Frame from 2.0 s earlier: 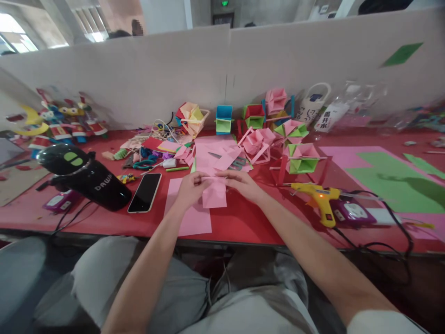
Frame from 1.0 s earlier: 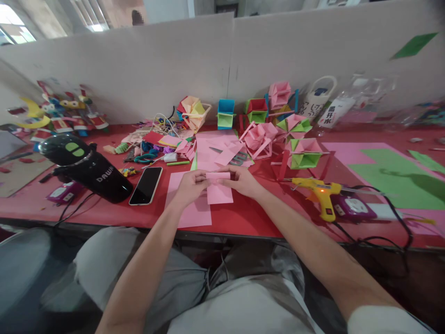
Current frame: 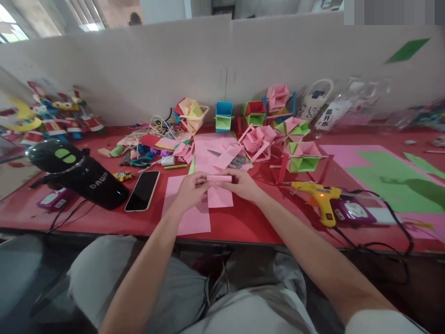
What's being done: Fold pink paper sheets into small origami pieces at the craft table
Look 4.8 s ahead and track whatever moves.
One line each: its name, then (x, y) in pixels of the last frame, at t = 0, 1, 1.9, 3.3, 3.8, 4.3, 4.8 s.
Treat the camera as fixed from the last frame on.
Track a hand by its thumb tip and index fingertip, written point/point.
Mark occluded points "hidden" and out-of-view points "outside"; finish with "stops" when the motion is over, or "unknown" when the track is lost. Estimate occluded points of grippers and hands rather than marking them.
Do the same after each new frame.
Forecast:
left hand: (214, 183)/(213, 180) (212, 188)/(210, 184) (214, 194)/(212, 170) (210, 187)/(207, 172) (210, 184)/(207, 175) stops

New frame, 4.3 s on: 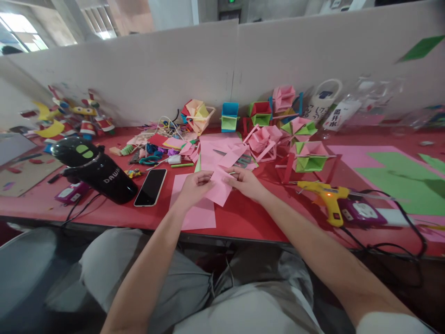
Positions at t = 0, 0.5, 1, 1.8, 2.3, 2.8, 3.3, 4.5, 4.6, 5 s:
small folded pink paper: (220, 186) (220, 187) (221, 189) (221, 179) (223, 178) (222, 179) (223, 177) (224, 183) (224, 183) (221, 189)
right hand: (223, 180)/(221, 176) (223, 182)/(222, 177) (223, 182)/(221, 176) (226, 178)/(230, 176) (225, 177)/(225, 175) (224, 179)/(224, 178) (228, 172)/(222, 173) (224, 184)/(224, 183) (225, 183)/(225, 183) (224, 185)/(227, 186)

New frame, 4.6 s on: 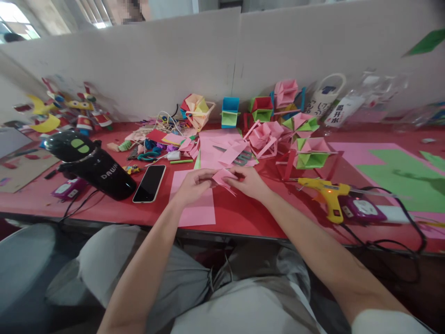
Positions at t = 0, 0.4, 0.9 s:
small folded pink paper: (224, 179) (221, 185) (225, 195)

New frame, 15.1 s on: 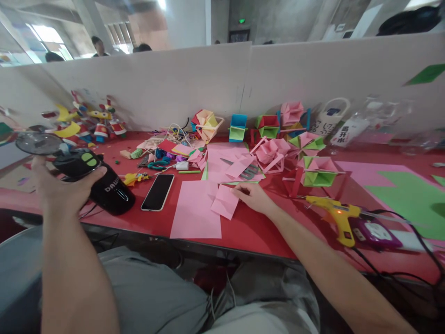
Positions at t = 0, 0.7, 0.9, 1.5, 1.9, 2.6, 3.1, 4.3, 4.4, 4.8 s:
small folded pink paper: (225, 201) (225, 201) (225, 200) (229, 192) (228, 191) (226, 193) (230, 191) stops
right hand: (232, 191)/(235, 197) (233, 190)/(237, 197) (234, 189)/(237, 196) (238, 183)/(238, 189) (232, 193)/(231, 189) (237, 190)/(227, 189) (231, 194)/(229, 192) (235, 189)/(236, 187) stops

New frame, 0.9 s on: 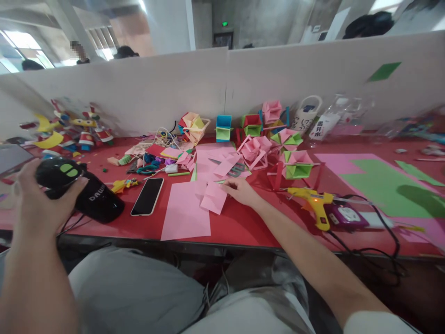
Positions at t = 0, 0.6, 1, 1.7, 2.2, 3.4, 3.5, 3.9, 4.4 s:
small folded pink paper: (213, 198) (216, 190) (214, 189) (213, 191) (216, 189) stops
left hand: (89, 184)/(39, 159) (209, 185)/(206, 179) (211, 189)/(210, 184) (210, 192)/(205, 182) (213, 189)/(212, 182) (202, 186)/(209, 186) (201, 190)/(208, 188) (200, 204)/(200, 208) (201, 184)/(208, 191)
right hand: (221, 186)/(224, 193) (223, 180)/(225, 187) (218, 191)/(218, 187) (223, 187)/(214, 187) (216, 192)/(216, 189) (220, 186)/(222, 185) stops

